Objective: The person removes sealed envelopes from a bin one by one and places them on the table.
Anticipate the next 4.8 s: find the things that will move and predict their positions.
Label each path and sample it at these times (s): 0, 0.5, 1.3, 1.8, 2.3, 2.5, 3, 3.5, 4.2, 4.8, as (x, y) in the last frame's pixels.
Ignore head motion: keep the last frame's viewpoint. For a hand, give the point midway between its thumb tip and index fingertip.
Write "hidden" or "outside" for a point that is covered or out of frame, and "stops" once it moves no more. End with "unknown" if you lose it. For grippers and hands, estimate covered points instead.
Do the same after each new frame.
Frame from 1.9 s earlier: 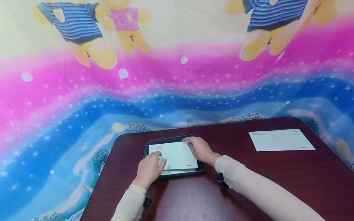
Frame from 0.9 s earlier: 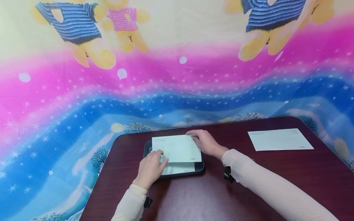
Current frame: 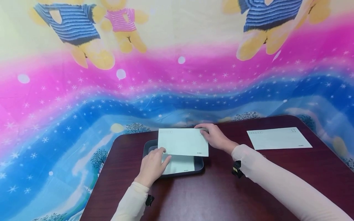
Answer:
pale green envelope: (183, 142) (189, 140) (199, 138) (205, 137) (211, 136) (213, 135) (220, 135) (225, 133) (229, 137) (224, 141)
left hand: (170, 155) (171, 155) (175, 155) (178, 153) (180, 152) (180, 153) (183, 154) (185, 153) stops
right hand: (198, 130) (204, 128) (216, 126) (222, 125) (229, 125) (231, 124) (238, 124) (244, 123) (245, 127) (240, 128)

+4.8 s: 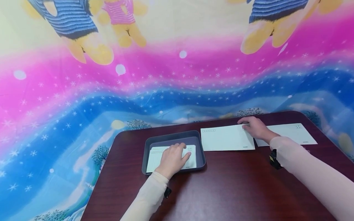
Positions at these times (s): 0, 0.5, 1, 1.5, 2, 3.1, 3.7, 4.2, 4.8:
left hand: (190, 151) (190, 151) (190, 150) (194, 147) (201, 146) (208, 147) (207, 147) (202, 144) (196, 145)
right hand: (243, 125) (243, 126) (241, 128) (241, 129) (241, 129) (239, 128) (236, 128) (231, 130) (222, 133)

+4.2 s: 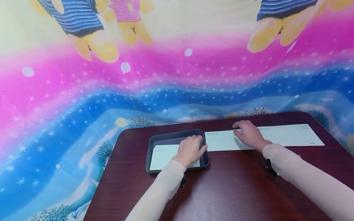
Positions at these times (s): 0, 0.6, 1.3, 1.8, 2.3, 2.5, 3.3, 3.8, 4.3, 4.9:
left hand: (206, 144) (200, 144) (193, 147) (189, 150) (185, 151) (183, 151) (179, 152) (177, 153) (175, 152) (173, 152)
right hand: (236, 129) (227, 133) (219, 140) (213, 142) (208, 146) (206, 148) (198, 152) (194, 152) (192, 153) (191, 157)

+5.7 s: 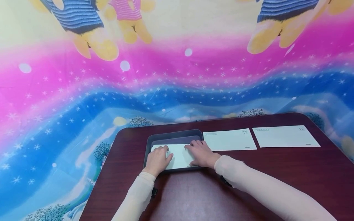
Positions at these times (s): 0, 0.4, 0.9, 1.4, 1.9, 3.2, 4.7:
pale green envelope: (174, 157) (174, 157) (174, 157) (173, 156) (173, 156) (177, 149) (191, 145)
left hand: (172, 153) (172, 154) (171, 153) (172, 154) (172, 154) (173, 149) (176, 146)
right hand: (189, 157) (188, 157) (187, 155) (187, 156) (187, 148) (189, 136) (206, 132)

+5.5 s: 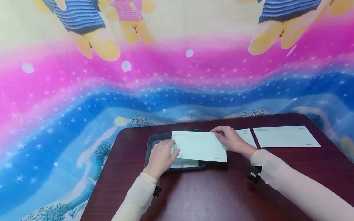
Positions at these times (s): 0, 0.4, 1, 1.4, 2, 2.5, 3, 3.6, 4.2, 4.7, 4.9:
pale green envelope: (199, 146) (205, 146) (212, 149) (218, 151) (228, 154) (234, 155) (240, 158) (247, 162) (254, 163) (262, 164) (264, 165)
left hand: (180, 147) (180, 148) (185, 150) (190, 151) (195, 153) (200, 154) (204, 156) (207, 159) (212, 161) (214, 164) (217, 164)
right hand: (215, 133) (222, 134) (228, 137) (235, 139) (243, 142) (249, 143) (255, 145) (261, 148) (267, 149) (275, 150) (278, 150)

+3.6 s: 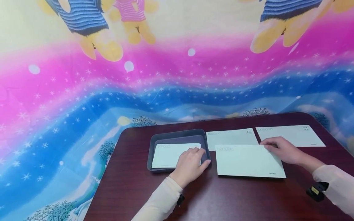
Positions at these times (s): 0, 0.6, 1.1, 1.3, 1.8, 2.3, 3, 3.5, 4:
pale green envelope: (249, 161) (257, 162) (265, 164) (267, 164) (273, 163) (277, 164) (287, 164) (291, 164) (297, 161)
left hand: (209, 157) (214, 160) (217, 163) (219, 163) (222, 165) (226, 166) (230, 167) (234, 169) (237, 169)
right hand: (263, 147) (270, 148) (278, 149) (281, 149) (287, 149) (290, 149) (300, 149) (305, 149) (312, 146)

